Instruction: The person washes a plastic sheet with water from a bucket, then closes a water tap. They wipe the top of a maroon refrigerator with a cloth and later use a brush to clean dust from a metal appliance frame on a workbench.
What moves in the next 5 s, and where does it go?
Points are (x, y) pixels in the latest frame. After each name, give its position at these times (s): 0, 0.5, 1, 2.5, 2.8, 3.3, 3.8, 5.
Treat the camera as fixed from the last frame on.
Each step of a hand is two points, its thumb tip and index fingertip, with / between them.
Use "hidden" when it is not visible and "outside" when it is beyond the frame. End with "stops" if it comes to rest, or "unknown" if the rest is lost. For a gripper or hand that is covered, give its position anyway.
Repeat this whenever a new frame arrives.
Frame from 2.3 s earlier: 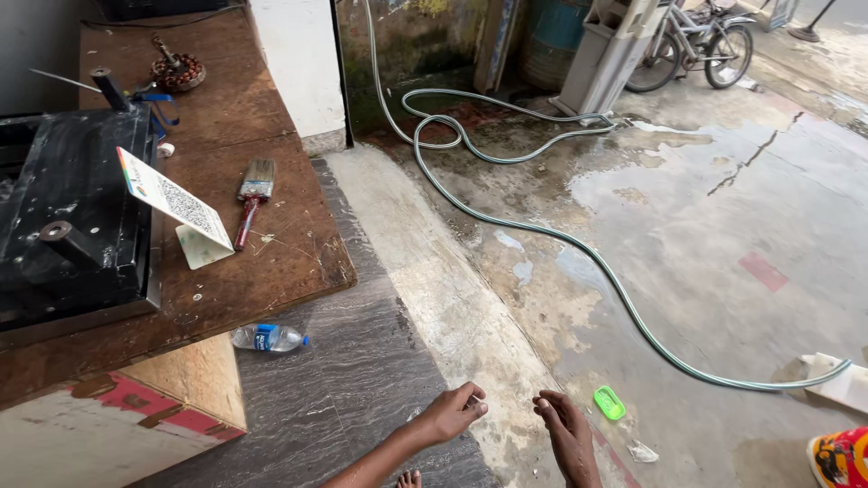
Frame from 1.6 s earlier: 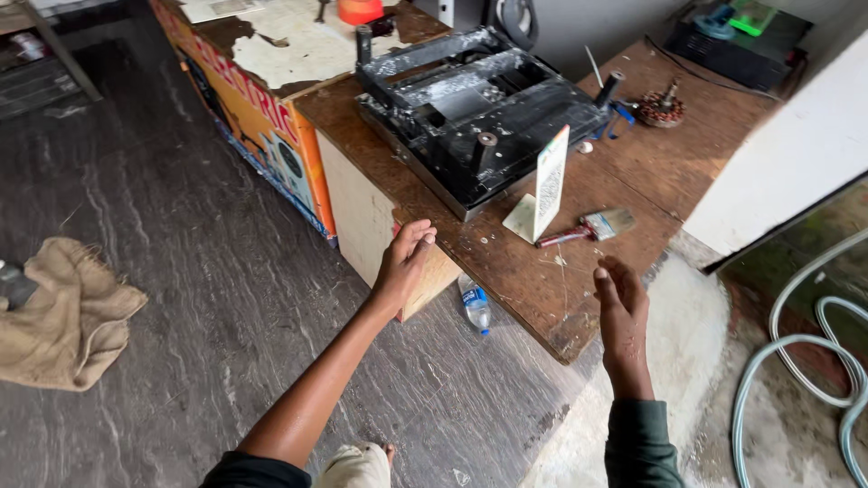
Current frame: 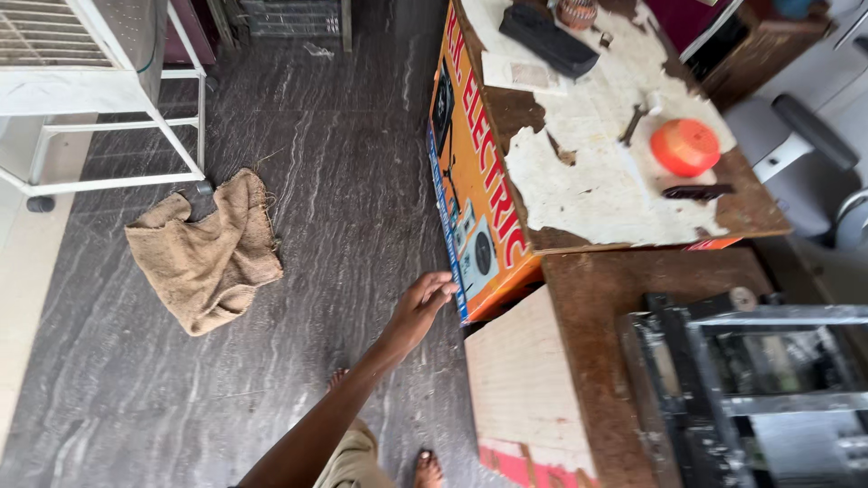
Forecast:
paintbrush with dark red handle: hidden (823, 370) outside outside outside outside outside outside
left hand: (447, 288)/(450, 277) (496, 278)/(500, 271) (747, 286)/(748, 280) (727, 389)/(692, 372) (731, 374)/(695, 360) (731, 367)/(696, 353) (716, 373)/(685, 358) (767, 371)/(733, 354)

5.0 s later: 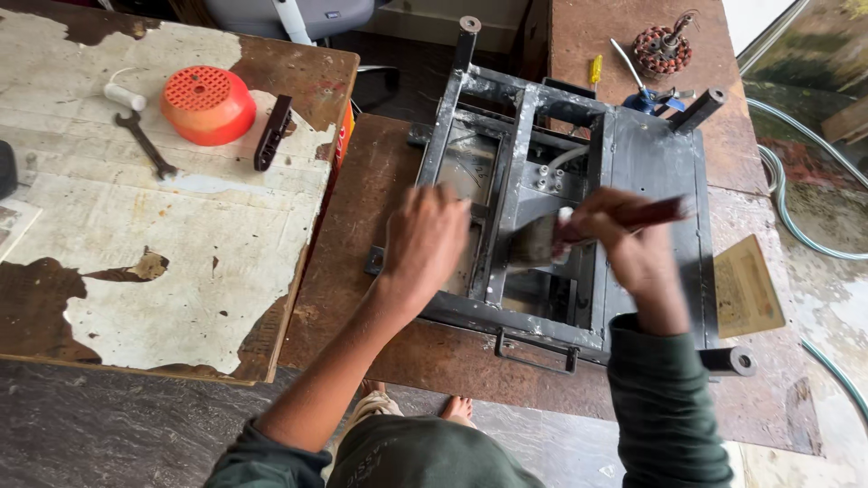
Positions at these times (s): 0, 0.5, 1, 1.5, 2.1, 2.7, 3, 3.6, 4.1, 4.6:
paintbrush with dark red handle: (580, 228) (570, 129) (573, 132) (563, 143) (503, 132) (496, 120) (499, 104) (498, 122) (502, 108) (501, 115)
left hand: (473, 207)/(449, 217) (470, 231)/(444, 242) (469, 233)/(449, 243) (465, 234)/(449, 237) (468, 238)/(454, 245) (467, 243)/(455, 252) (467, 245)/(456, 251) (472, 249)/(459, 252) stops
right hand: (584, 218)/(575, 221) (580, 116)/(571, 116) (582, 121)/(573, 120) (546, 145)/(538, 155) (505, 125)/(500, 120) (497, 115)/(492, 116) (494, 94)/(488, 95) (499, 109)/(501, 113) (502, 97)/(498, 96) (500, 110)/(497, 108)

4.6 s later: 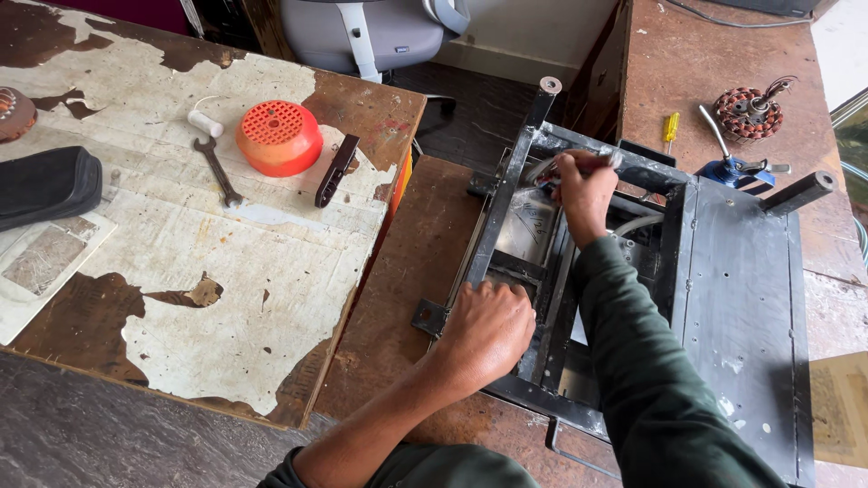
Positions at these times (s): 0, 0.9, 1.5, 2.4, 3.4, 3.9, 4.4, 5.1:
paintbrush with dark red handle: (564, 167) (554, 183) (560, 174) (689, 214) (643, 326) (626, 266) (656, 391) (663, 291)
left hand: (531, 316)/(511, 315) (532, 316)/(510, 316) (531, 314)/(510, 315) (601, 356)/(570, 288) (600, 356)/(560, 291) (584, 335)/(554, 288) (554, 322)/(549, 285) (553, 321)/(547, 287)
right hand: (564, 162)/(561, 159) (551, 174)/(546, 171) (551, 163)/(543, 164) (712, 205)/(691, 202) (660, 319)/(638, 313) (633, 258)/(615, 251) (682, 392)/(656, 377) (677, 295)/(659, 282)

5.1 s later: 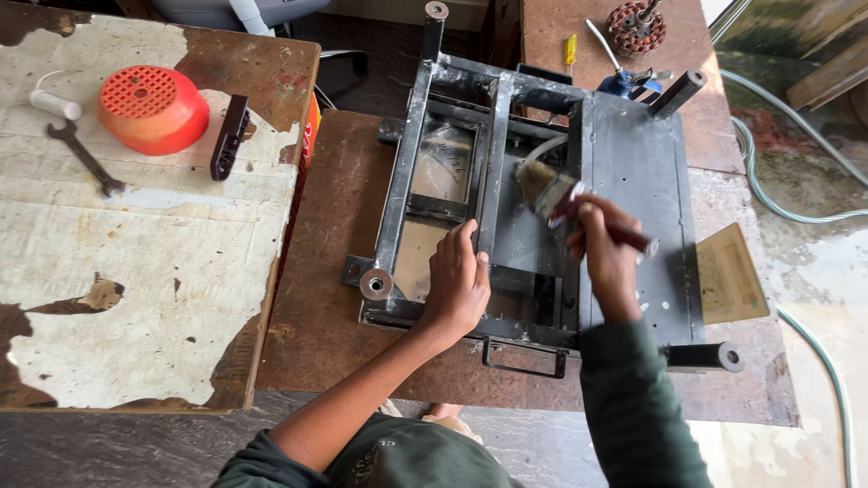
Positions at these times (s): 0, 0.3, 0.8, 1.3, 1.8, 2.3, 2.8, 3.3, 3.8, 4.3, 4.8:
paintbrush with dark red handle: (576, 206) (575, 293) (576, 168) (598, 246) (598, 186) (587, 177) (564, 180) (658, 167) (697, 193) (666, 157) (551, 146)
right hand: (588, 207)/(573, 199) (587, 293)/(574, 280) (584, 156)/(569, 155) (622, 243)/(601, 233) (628, 182)/(613, 177) (591, 178)/(588, 169) (579, 161)/(577, 159) (657, 172)/(653, 160) (686, 201)/(685, 192) (659, 153)/(652, 151) (550, 141)/(544, 131)

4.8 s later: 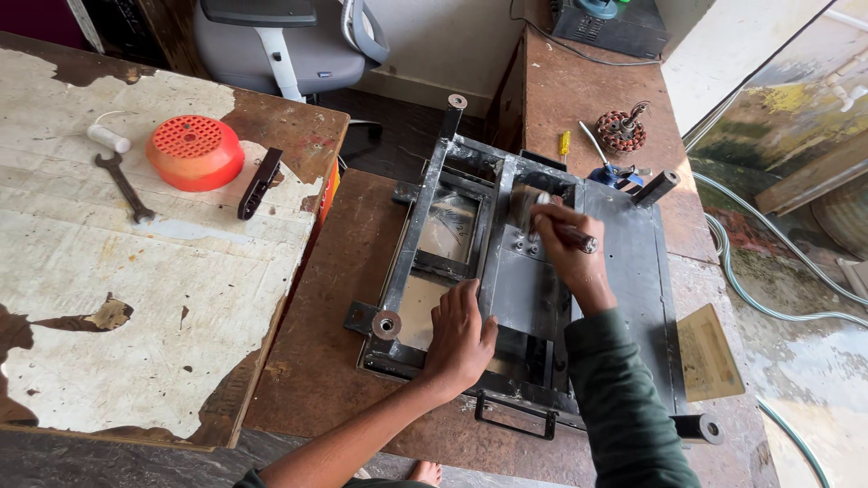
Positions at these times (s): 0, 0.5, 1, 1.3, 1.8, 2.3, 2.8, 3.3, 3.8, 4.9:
paintbrush with dark red handle: (547, 221) (568, 185) (573, 183) (507, 164) (484, 165) (486, 167) (496, 149) (476, 178) (467, 191) (518, 263)
left hand: (492, 319)/(475, 281) (492, 315)/(476, 279) (492, 313)/(476, 280) (497, 316)/(481, 281) (501, 316)/(488, 280) (498, 324)/(493, 283) (500, 323)/(491, 286) (498, 318)/(487, 282) (496, 313)/(486, 275) (484, 312)/(474, 280)
right hand: (546, 216)/(542, 208) (579, 174)/(572, 170) (576, 174)/(568, 171) (510, 166)/(502, 166) (475, 160)/(470, 155) (482, 165)/(476, 159) (494, 153)/(490, 153) (463, 178)/(461, 177) (458, 182)/(454, 179) (530, 276)/(534, 256)

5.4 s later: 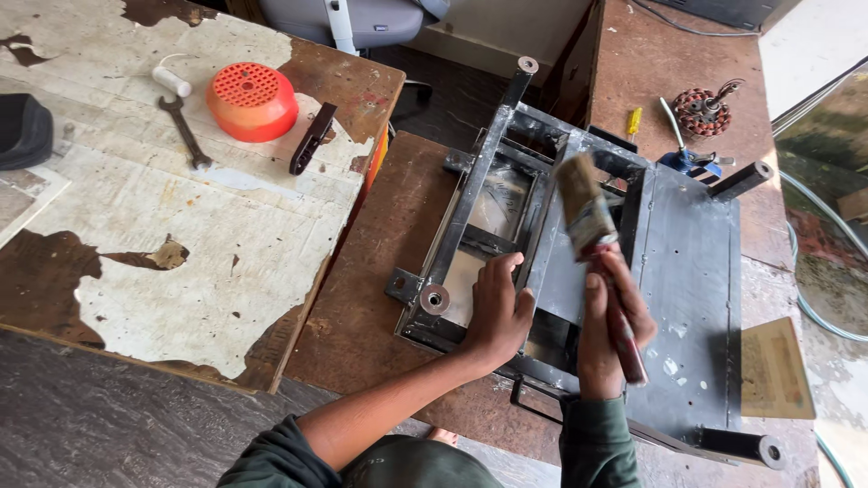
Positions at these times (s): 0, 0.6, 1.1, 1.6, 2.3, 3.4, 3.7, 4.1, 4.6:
paintbrush with dark red handle: (601, 255) (583, 263) (590, 257) (572, 272) (543, 280) (585, 226) (573, 213) (572, 223) (595, 198)
left hand: (526, 292)/(518, 257) (527, 295)/(519, 259) (525, 293)/(517, 257) (524, 294)/(516, 258) (525, 279)/(511, 258) (557, 274)/(521, 246) (556, 277)/(519, 253) (549, 283)/(524, 262) (547, 283)/(524, 260)
right hand: (588, 277)/(593, 257) (577, 277)/(586, 256) (582, 273)/(589, 253) (573, 278)/(579, 262) (538, 296)/(552, 279) (573, 263)/(587, 267) (577, 242)/(589, 249) (570, 251)/(582, 263) (580, 230)/(588, 238)

